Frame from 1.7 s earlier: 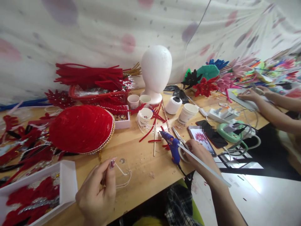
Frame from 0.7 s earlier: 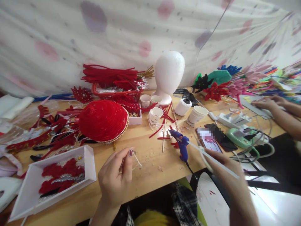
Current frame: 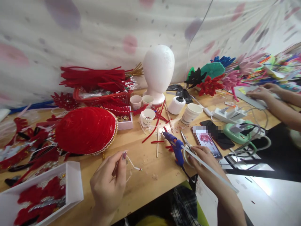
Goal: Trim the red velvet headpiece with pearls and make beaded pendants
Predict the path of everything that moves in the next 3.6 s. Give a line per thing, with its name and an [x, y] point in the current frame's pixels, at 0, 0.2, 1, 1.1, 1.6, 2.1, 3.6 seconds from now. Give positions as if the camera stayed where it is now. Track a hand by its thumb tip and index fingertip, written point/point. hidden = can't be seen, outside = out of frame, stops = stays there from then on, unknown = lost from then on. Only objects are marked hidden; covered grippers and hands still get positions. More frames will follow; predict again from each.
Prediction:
blue hot glue gun: [176, 146] [176, 146] [184, 181] [180, 184] [178, 187] [178, 187] [179, 175]
beaded white string pendant: [135, 167] [133, 161] [134, 159] [135, 160] [137, 163] [136, 163] [138, 173]
left hand: [123, 156]/[125, 153] [125, 153]/[127, 150] [124, 153]/[127, 148] [124, 154]/[128, 148] [124, 155]/[129, 150] [125, 155]/[129, 150] [131, 156]/[136, 155]
right hand: [191, 156]/[186, 151] [176, 157]/[177, 150] [173, 187]/[172, 180] [170, 190]/[171, 184] [168, 193]/[172, 187] [168, 190]/[170, 187] [182, 178]/[165, 189]

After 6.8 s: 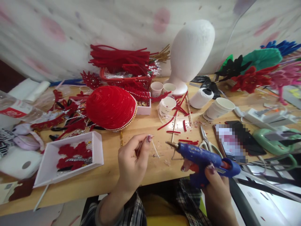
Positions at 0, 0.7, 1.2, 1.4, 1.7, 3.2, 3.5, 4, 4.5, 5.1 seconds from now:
blue hot glue gun: [205, 161] [177, 145] stops
pale green-handled scissors: [207, 142] [207, 142] [208, 142] [241, 145] [246, 135] [223, 158] [222, 158] [218, 155] [221, 135] [201, 135]
beaded white string pendant: [156, 152] [145, 150] [143, 149] [147, 150] [148, 148] [166, 154] [168, 153] [167, 152] [156, 148] [148, 134]
left hand: [148, 139]/[152, 138] [136, 140]/[138, 137] [134, 139]/[137, 137] [134, 139]/[138, 135] [138, 132]/[143, 133] [163, 128]/[168, 134] [166, 130]/[172, 133] [167, 130]/[171, 132] [152, 131]/[152, 136] [144, 123]/[145, 126]
right hand: [199, 156]/[185, 163] [203, 156]/[199, 149] [209, 148]/[216, 153] [243, 150]/[240, 149] [243, 139]/[225, 130] [221, 171]/[194, 153] [218, 169]/[194, 151] [215, 165]/[193, 152] [215, 134]/[216, 134] [202, 138]/[201, 141]

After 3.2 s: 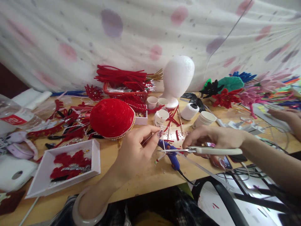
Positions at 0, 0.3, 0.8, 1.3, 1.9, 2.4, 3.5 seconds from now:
pale green-handled scissors: [200, 151] [199, 150] [197, 149] [206, 141] [191, 143] [192, 145] [192, 145]
beaded white string pendant: [162, 155] [163, 155] [162, 155] [152, 153] [146, 140] [145, 148] [151, 160]
left hand: [159, 133]/[163, 137] [161, 134]/[166, 138] [162, 135]/[165, 137] [149, 137]/[150, 141] [143, 130]/[143, 133] [140, 139]/[142, 142] [118, 122]/[119, 121]
right hand: [203, 165]/[184, 154] [200, 163]/[183, 153] [198, 160]/[183, 154] [202, 142]/[203, 142] [192, 147]/[192, 149] [172, 191]/[168, 188] [155, 179]/[153, 184]

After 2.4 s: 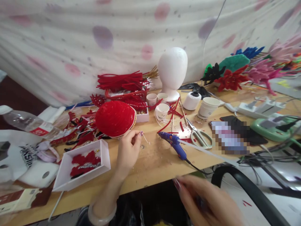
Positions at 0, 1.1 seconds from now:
beaded white string pendant: [147, 141] [154, 152]
left hand: [140, 133]/[143, 135] [115, 116]/[116, 116]
right hand: [174, 176]/[171, 174] [159, 168]/[159, 175]

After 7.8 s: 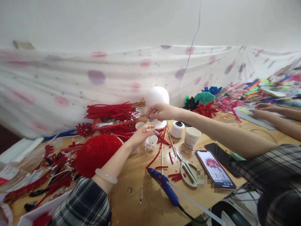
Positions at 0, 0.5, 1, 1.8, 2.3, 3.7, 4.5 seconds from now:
length of white string: [150, 124] [156, 114] [146, 145] [137, 224] [136, 219] [137, 216] [139, 213]
left hand: [156, 131]/[158, 127] [155, 135]/[155, 132] [143, 150]/[142, 153] [131, 196]/[132, 196] [126, 188]/[128, 192] [131, 221]/[132, 224] [127, 216]/outside
right hand: [149, 119]/[146, 118] [157, 100]/[158, 97] [153, 137]/[158, 141] outside outside [140, 214]/[134, 216] [146, 198]/[150, 221]

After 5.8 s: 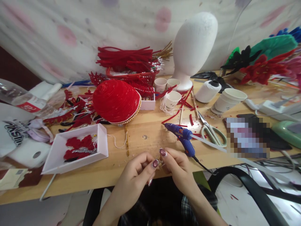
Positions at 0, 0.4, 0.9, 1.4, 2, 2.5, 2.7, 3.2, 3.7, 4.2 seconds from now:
length of white string: [160, 163] [160, 162] [162, 160] [156, 167] [155, 155] [157, 152] [155, 156] [156, 147] [161, 154] [159, 153]
left hand: [158, 160]/[154, 173] [154, 158]/[154, 172] [152, 161]/[159, 160] [138, 150]/[140, 154] [148, 156]/[150, 158] [149, 150]/[151, 157] [146, 149]/[147, 155] [148, 147]/[150, 151] [157, 158]/[157, 167] [153, 156]/[157, 164]
right hand: [161, 149]/[171, 168] [163, 148]/[168, 167] [166, 145]/[169, 164] [167, 144]/[171, 159] [157, 148]/[150, 152] [163, 146]/[154, 146] [162, 150]/[156, 155] [160, 145]/[159, 153] [161, 146]/[159, 155] [159, 144]/[164, 155]

